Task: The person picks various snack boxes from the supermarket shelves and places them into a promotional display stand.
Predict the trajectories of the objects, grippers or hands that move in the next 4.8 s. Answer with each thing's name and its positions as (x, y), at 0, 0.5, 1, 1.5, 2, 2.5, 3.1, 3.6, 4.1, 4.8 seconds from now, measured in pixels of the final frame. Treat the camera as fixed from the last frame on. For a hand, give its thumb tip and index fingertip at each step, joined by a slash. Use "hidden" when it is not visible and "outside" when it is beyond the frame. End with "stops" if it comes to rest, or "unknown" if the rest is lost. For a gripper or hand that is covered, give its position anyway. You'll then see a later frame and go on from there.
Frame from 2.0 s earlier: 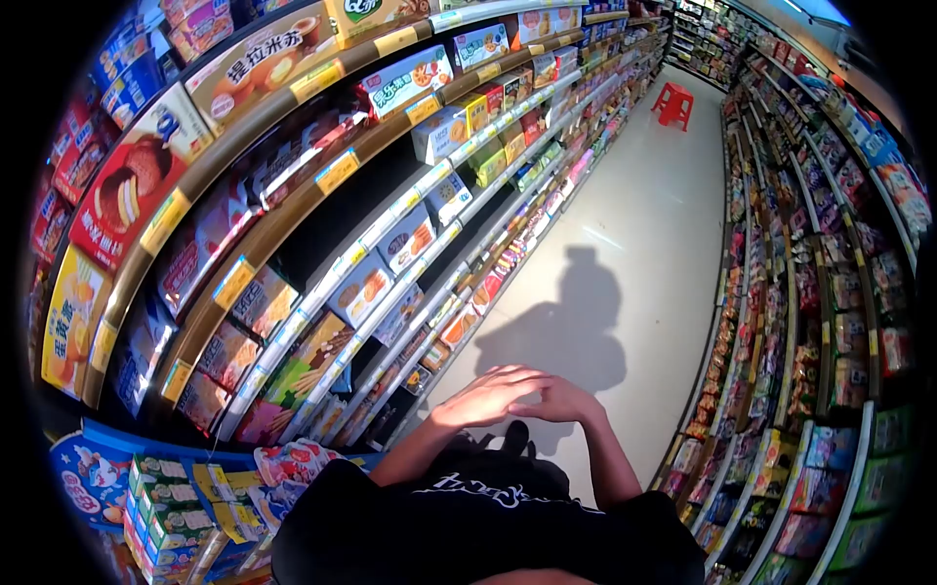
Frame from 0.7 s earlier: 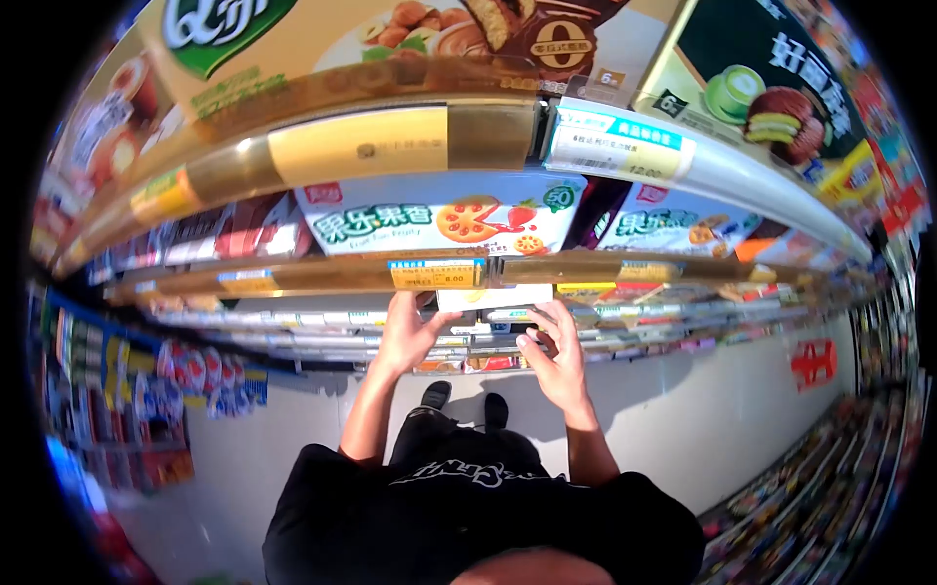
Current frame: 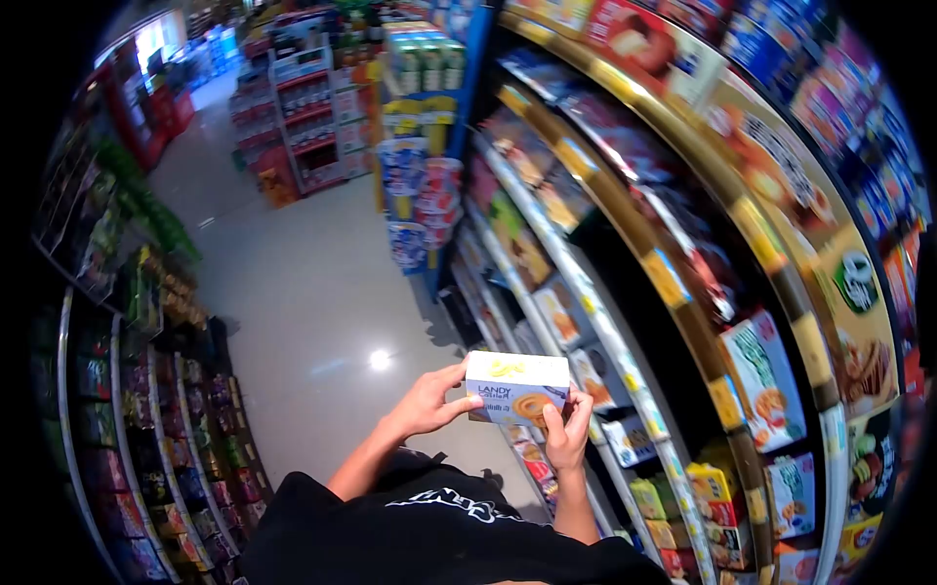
pale blue Landy Castle cookie box: (517, 388) (281, 275) (253, 190) (264, 138) (271, 86) (286, 79) (303, 47) (304, 49) stops
left hand: (480, 404)/(479, 358) (274, 294)/(274, 287) (266, 229)/(250, 217) (267, 174)/(259, 159) (269, 111)/(266, 100) (286, 95)/(278, 97) (298, 59)/(293, 54) (296, 59)/(297, 55) stops
right hand: (547, 407)/(562, 395) (324, 286)/(344, 275) (271, 203)/(287, 195) (273, 153)/(291, 149) (276, 104)/(292, 88) (296, 92)/(305, 82) (312, 59)/(321, 47) (312, 60)/(322, 52) (313, 62)/(323, 53) (289, 104)/(306, 106)

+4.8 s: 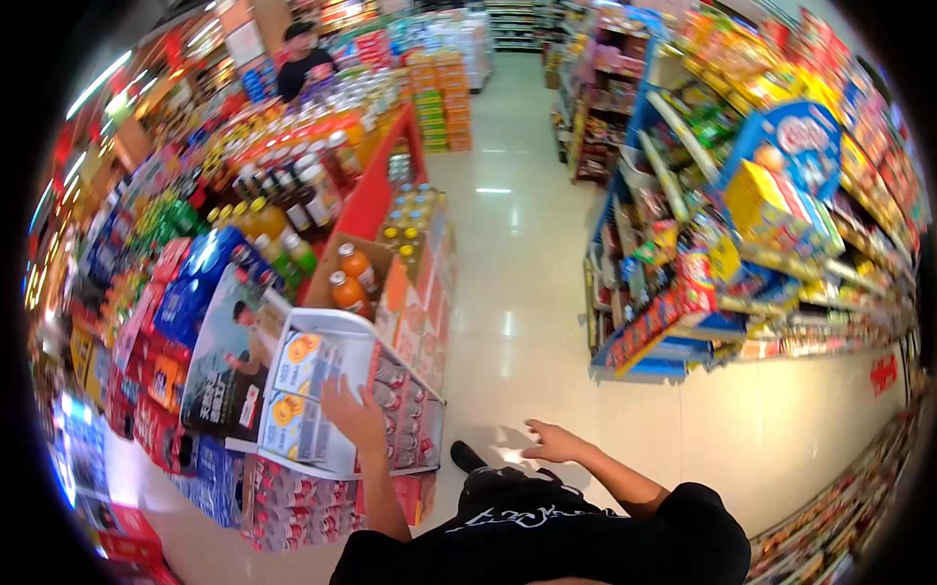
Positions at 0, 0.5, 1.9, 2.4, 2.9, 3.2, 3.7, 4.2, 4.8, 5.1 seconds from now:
small yellow custard pie box: hidden hidden (867, 267) (867, 267) (867, 267) (870, 267) (868, 270) (868, 303) (841, 389) (822, 415)
left hand: (357, 389)/(341, 377) (697, 447)/(701, 434) (843, 381)/(841, 376) (845, 335)/(840, 328) (874, 280)/(874, 271) (873, 270)/(872, 260) (871, 277)/(873, 270) (874, 318)/(878, 308) (856, 388)/(853, 391) (839, 418)/(832, 426)
right hand: (523, 456)/(526, 420) (693, 453)/(705, 435) (840, 379)/(840, 375) (858, 342)/(853, 339) (875, 290)/(877, 286) (874, 272)/(877, 267) (873, 275)/(876, 268) (874, 306)/(874, 293) (847, 378)/(843, 371) (832, 403)/(825, 396)

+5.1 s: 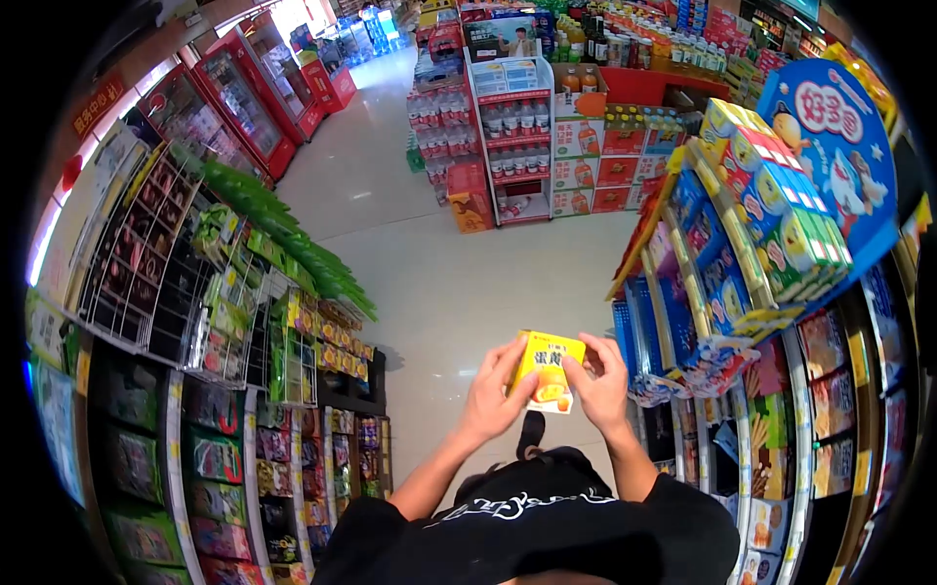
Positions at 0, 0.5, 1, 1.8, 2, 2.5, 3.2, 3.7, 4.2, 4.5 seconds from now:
small yellow custard pie box: (549, 371) (482, 272) (473, 132) (503, 87) (499, 83) (490, 90) (488, 90) (488, 90) hidden hidden
left hand: (533, 377)/(521, 338) (466, 271)/(462, 261) (457, 124)/(453, 122) (496, 84)/(486, 85) (495, 82)/(486, 84) (491, 86)/(482, 92) (521, 85)/(529, 89) (523, 165)/(549, 177) (533, 256)/(553, 282) (596, 340)/(612, 369)
right hand: (566, 361)/(578, 338) (480, 262)/(492, 240) (471, 127)/(494, 116) (507, 83)/(517, 78) (504, 79)/(510, 74) (495, 83)/(501, 82) (527, 81)/(533, 85) (553, 167)/(560, 176) (566, 275)/(570, 285) (633, 354)/(634, 368)

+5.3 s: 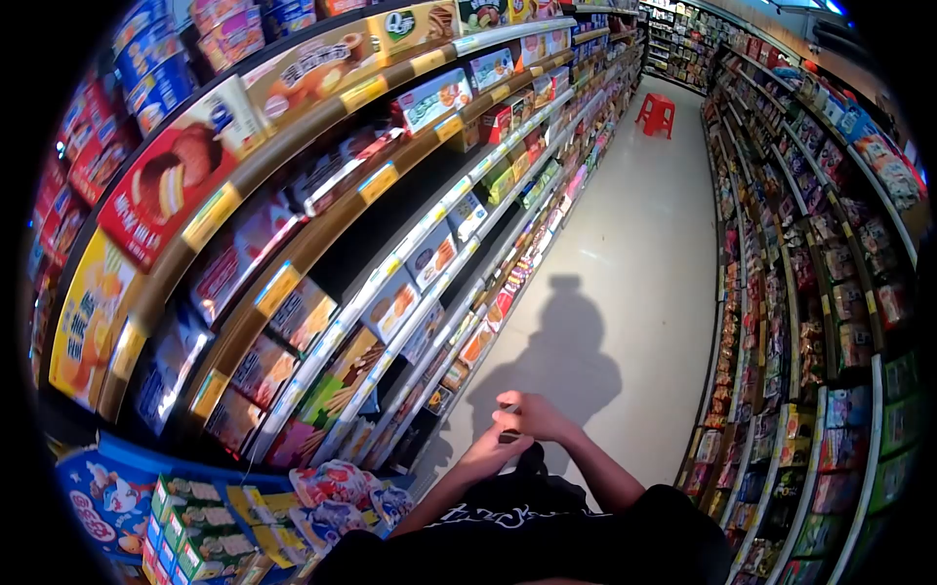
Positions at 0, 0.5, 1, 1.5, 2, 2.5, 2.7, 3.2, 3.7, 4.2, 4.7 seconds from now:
small yellow custard pie box: (466, 139) (466, 139) (469, 140) (472, 142) (475, 143) (485, 213) (514, 301) (581, 527) outside outside outside
left hand: (530, 441)/(522, 422) (563, 307)/(555, 309) (534, 183)/(527, 172) (469, 137)/(464, 139) (476, 141)/(463, 135) (513, 230)/(503, 201) (545, 307)/(531, 290) (604, 501)/(618, 544) outside outside unknown
right hand: (495, 415)/(500, 399) (534, 293)/(534, 292) (515, 170)/(518, 172) (480, 131)/(478, 112) (484, 134)/(477, 119) (515, 212)/(500, 185) (537, 289)/(513, 268) (588, 500)/(562, 515) outside outside outside

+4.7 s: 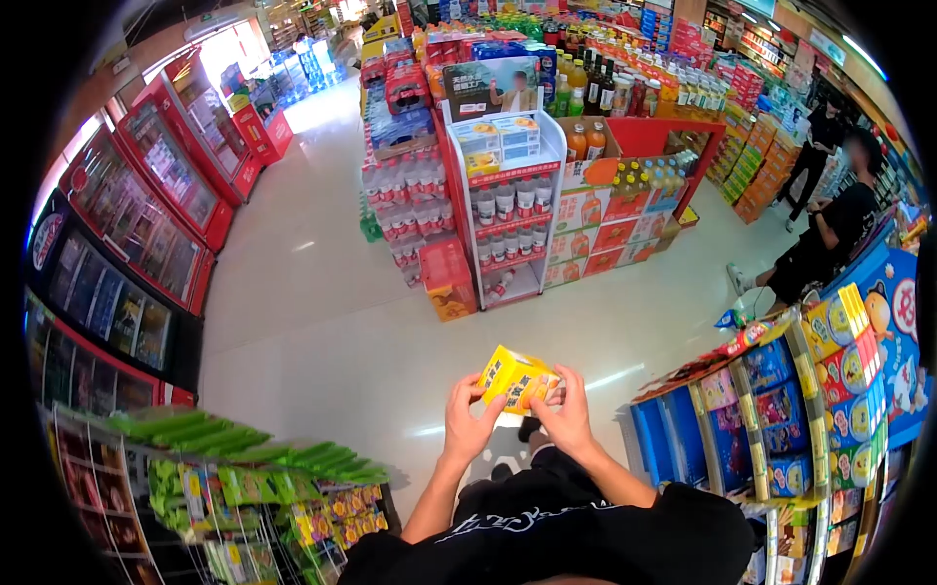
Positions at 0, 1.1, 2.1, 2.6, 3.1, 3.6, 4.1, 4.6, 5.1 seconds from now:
small yellow custard pie box: (518, 382) (530, 156) (509, 153) stops
left hand: (501, 399)/(484, 390) (514, 167)/(510, 160) (503, 158)/(499, 157) (536, 227)/(546, 225) (527, 389)/(543, 389) (611, 540)/(627, 537) outside outside unknown
right hand: (533, 401)/(555, 366) (536, 153)/(547, 143) (515, 152)/(524, 145) (546, 218)/(552, 217) (546, 396)/(554, 390) (628, 545)/(634, 544) outside outside unknown

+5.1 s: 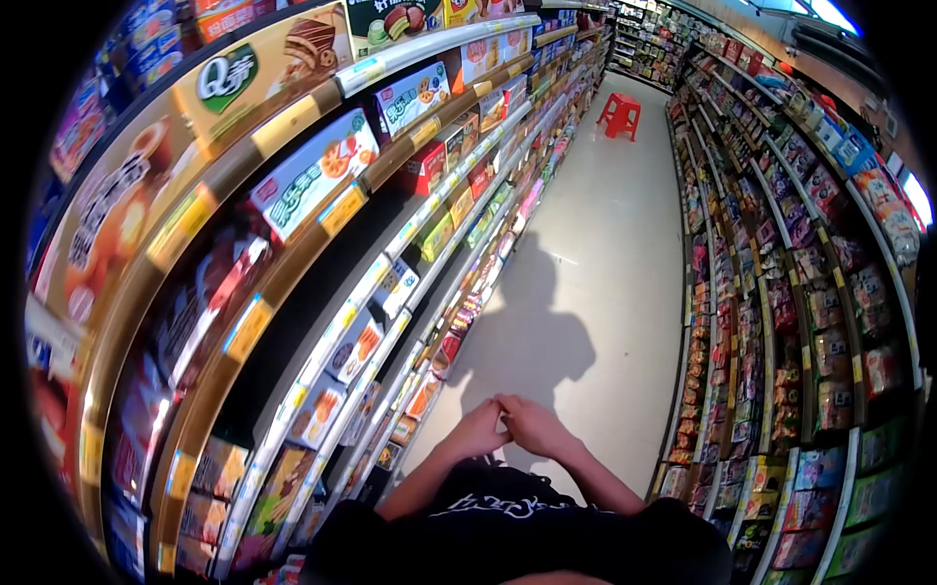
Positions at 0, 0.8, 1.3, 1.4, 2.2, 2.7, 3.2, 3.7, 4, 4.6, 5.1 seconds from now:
small red chocolate pie box: (426, 167) (426, 167) (423, 180) (423, 189) (411, 572) outside outside hidden hidden hidden hidden
left hand: (511, 435)/(507, 405) (439, 170)/(424, 152) (428, 189)/(411, 177) (428, 202)/(414, 183) (450, 574)/outside outside outside unknown
right hand: (504, 420)/(498, 398) (458, 189)/(452, 172) (443, 181)/(441, 172) (439, 187)/(437, 177) (405, 549)/(373, 545) outside outside unknown

